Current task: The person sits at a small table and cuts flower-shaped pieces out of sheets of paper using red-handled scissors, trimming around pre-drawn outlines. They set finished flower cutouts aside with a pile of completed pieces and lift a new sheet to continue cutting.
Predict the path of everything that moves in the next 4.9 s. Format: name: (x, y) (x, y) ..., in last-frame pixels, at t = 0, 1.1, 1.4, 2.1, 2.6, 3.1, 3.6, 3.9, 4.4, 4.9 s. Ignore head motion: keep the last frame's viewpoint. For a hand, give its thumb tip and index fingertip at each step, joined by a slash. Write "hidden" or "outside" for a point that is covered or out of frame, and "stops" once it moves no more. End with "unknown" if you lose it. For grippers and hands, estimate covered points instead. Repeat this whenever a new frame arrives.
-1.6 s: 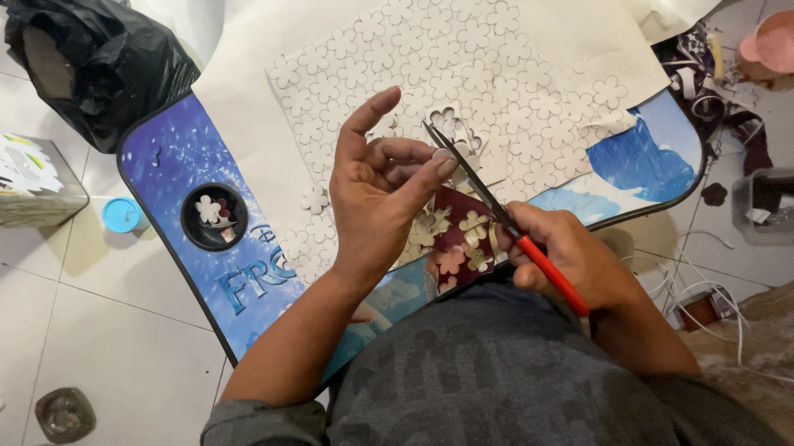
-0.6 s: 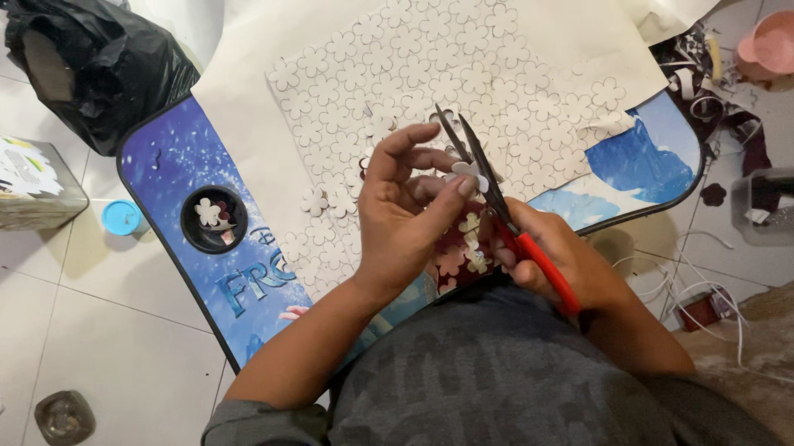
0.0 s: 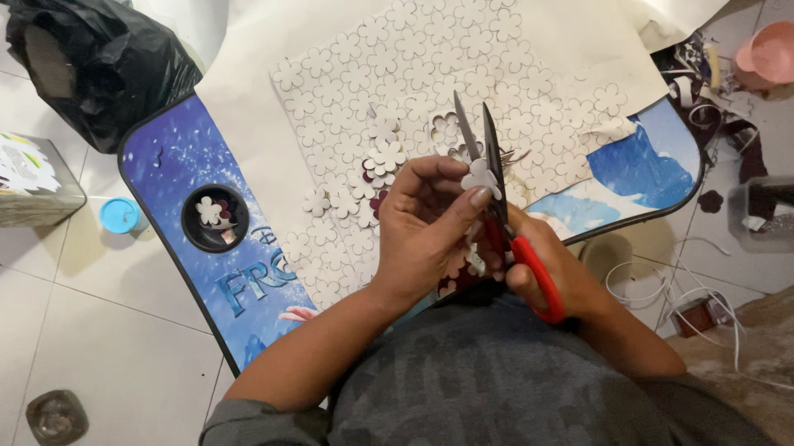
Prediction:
small flower cutout: (480, 181) (480, 182) (493, 192) (483, 191) (467, 189) (458, 184) (463, 183) (462, 184) (461, 184) (448, 172)
left hand: (476, 193)/(463, 171) (471, 185)/(460, 156) (481, 197)/(469, 158) (471, 192)/(457, 148) (454, 184)/(439, 138) (445, 178)/(427, 130) (450, 178)/(433, 131) (448, 177)/(433, 132) (446, 178)/(431, 136) (434, 162)/(423, 125)
right hand: (525, 275)/(476, 233) (516, 274)/(477, 225) (532, 271)/(480, 203) (529, 268)/(486, 229) (522, 273)/(482, 235) (519, 273)/(498, 252) (525, 271)/(486, 231) (521, 270)/(498, 246) (520, 272)/(496, 247) (516, 264)/(503, 245)

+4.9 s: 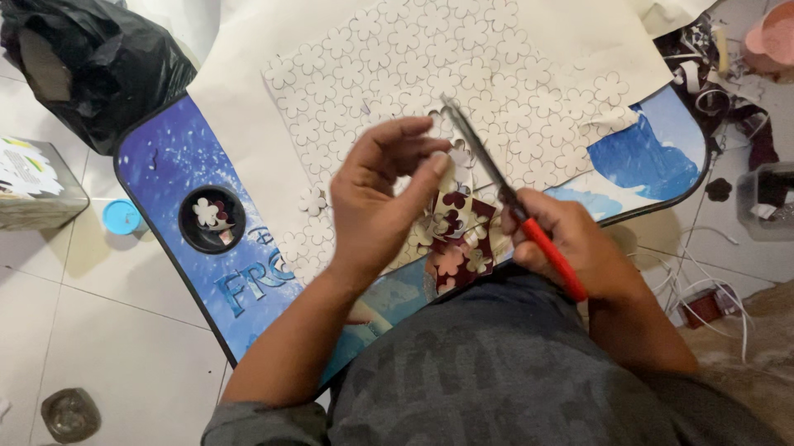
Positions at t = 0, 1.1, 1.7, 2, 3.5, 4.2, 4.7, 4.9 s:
red-handled scissors: (510, 198) (571, 162) (577, 159) (578, 150) (542, 171) (545, 180) (601, 127) (612, 123)
small flower cutout: (447, 167) (326, 234) stops
small sheet with flower outlines: hidden (443, 133) (443, 133) (443, 133) (430, 70) (440, 79) (481, 91) (469, 86)
left hand: (434, 156)/(422, 119) (495, 221)/(504, 197) (391, 184)/(382, 141) (397, 147)/(363, 96) (443, 115)/(369, 32) (417, 126)/(377, 57) (443, 175)/(461, 124) (440, 143)/(430, 74)
right hand: (519, 257)/(507, 238) (630, 189)/(546, 207) (604, 194)/(552, 213) (604, 184)/(552, 203) (570, 223)/(525, 203) (542, 231)/(534, 205) (586, 178)/(571, 151) (605, 181)/(574, 137)

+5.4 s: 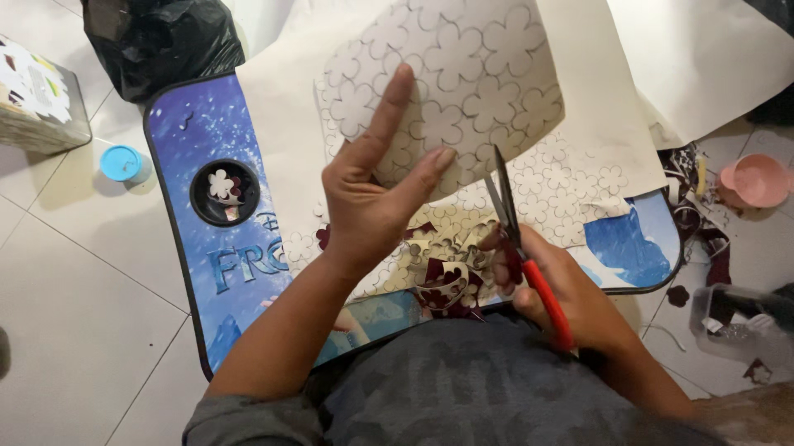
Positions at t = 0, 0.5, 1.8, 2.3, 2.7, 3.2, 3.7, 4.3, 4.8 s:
red-handled scissors: (515, 238) (511, 236) (525, 236) (522, 238) (522, 241) (510, 235) (516, 232) (508, 229) (517, 209)
small sheet with flower outlines: (449, 97) (461, 108) (481, 132) (487, 139) (486, 145) (469, 148) (473, 167) (466, 172) (478, 188)
left hand: (444, 161)/(403, 89) (456, 170)/(422, 99) (480, 203)/(459, 136) (473, 199)/(450, 122) (471, 204)/(457, 119) (466, 189)/(449, 127) (482, 207)/(456, 141) (477, 206)/(446, 137) (490, 222)/(466, 153)
right hand: (525, 291)/(488, 251) (518, 286)/(498, 266) (528, 278)/(487, 240) (531, 285)/(501, 262) (523, 293)/(521, 274) (520, 282)/(488, 261) (520, 281)/(481, 252) (511, 279)/(476, 255) (520, 269)/(483, 205)

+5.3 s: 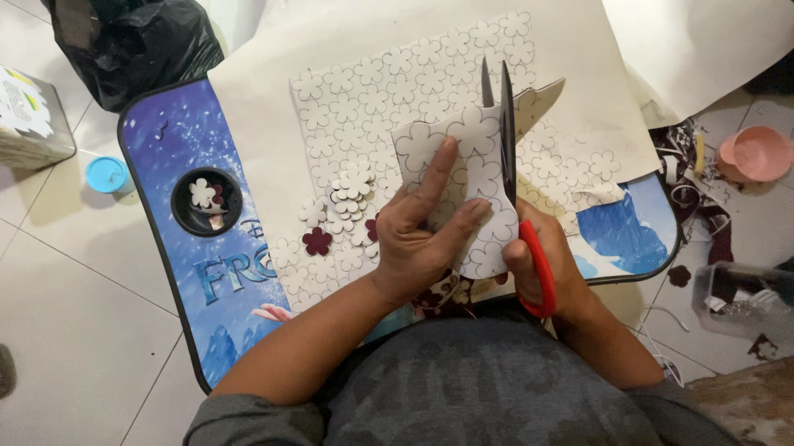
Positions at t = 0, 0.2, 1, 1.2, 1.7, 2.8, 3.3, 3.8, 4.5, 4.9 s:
red-handled scissors: (512, 198) (510, 194) (504, 247) (536, 239) (525, 229) (524, 230) (521, 232) (519, 237) (517, 229) (533, 229)
small sheet with flower outlines: (465, 180) (459, 181) (443, 107) (447, 116) (460, 167) (462, 166) (457, 166) (456, 169) (461, 189) (480, 210)
left hand: (482, 212)/(453, 148) (475, 204)/(446, 137) (417, 140)/(338, 64) (401, 158)/(365, 71) (412, 190)/(441, 149) (416, 189)/(439, 149) (406, 189)/(429, 147) (399, 187)/(427, 148) (412, 202)/(448, 169) (439, 215)/(476, 187)
right hand: (519, 251)/(479, 203) (516, 247)/(480, 211) (503, 298)/(519, 273) (540, 283)/(516, 269) (538, 283)/(500, 255) (540, 279)/(510, 266) (534, 285)/(514, 272) (529, 287)/(518, 275) (521, 273)/(505, 262) (543, 276)/(499, 242)

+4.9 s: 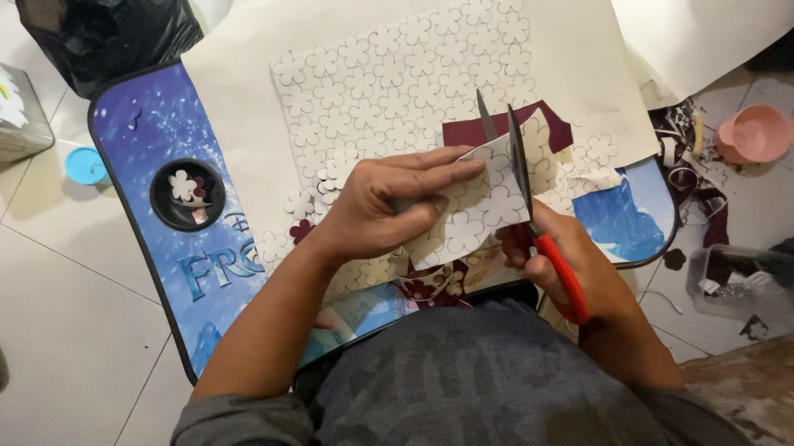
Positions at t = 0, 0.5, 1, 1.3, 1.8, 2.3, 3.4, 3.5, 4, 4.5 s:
red-handled scissors: (527, 217) (523, 215) (519, 211) (531, 218) (524, 224) (515, 211) (510, 210) (508, 211) (520, 206) (518, 208)
small sheet with flower outlines: (474, 198) (470, 201) (459, 183) (434, 131) (441, 113) (457, 134) (448, 133) (447, 133) (481, 170) (471, 171)
left hand: (433, 204)/(470, 175) (429, 204)/(464, 174) (422, 199)/(447, 140) (405, 162)/(344, 44) (410, 129)/(295, 45) (428, 151)/(342, 67) (428, 142)/(351, 53) (430, 147)/(375, 65) (470, 172)/(459, 115) (460, 169)/(436, 97)
right hand: (538, 264)/(494, 230) (530, 263)/(498, 241) (519, 251)/(515, 254) (531, 264)/(514, 248) (527, 271)/(506, 247) (526, 258)/(489, 230) (507, 257)/(508, 247) (506, 255)/(503, 248) (523, 253)/(481, 215) (525, 255)/(496, 235)

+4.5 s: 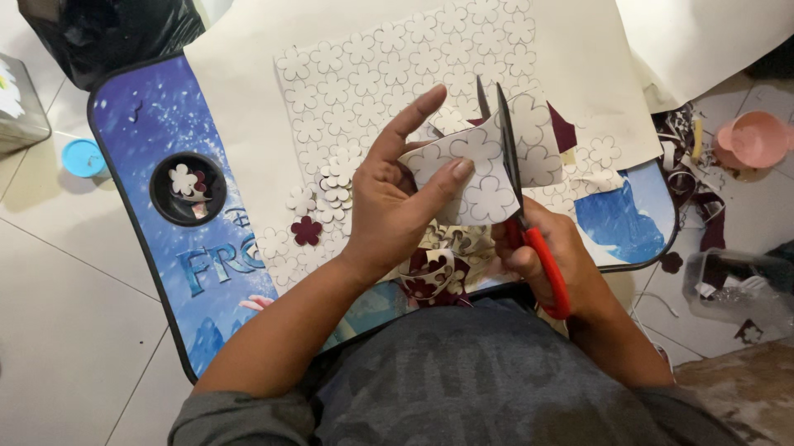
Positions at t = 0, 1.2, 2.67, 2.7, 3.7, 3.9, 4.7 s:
small sheet with flower outlines: (471, 171) (418, 84) (469, 114) (471, 113) (480, 123) (484, 133) (487, 158)
left hand: (460, 168)/(437, 96) (401, 120)/(383, 70) (468, 173)/(441, 109) (469, 174)/(443, 109) (459, 160)/(452, 116) (458, 162)/(456, 125) (466, 183)/(468, 135)
right hand: (523, 255)/(495, 235) (508, 272)/(504, 247) (510, 251)/(483, 235) (511, 251)/(481, 234) (506, 253)/(498, 242) (508, 246)/(491, 235) (522, 252)/(493, 236)

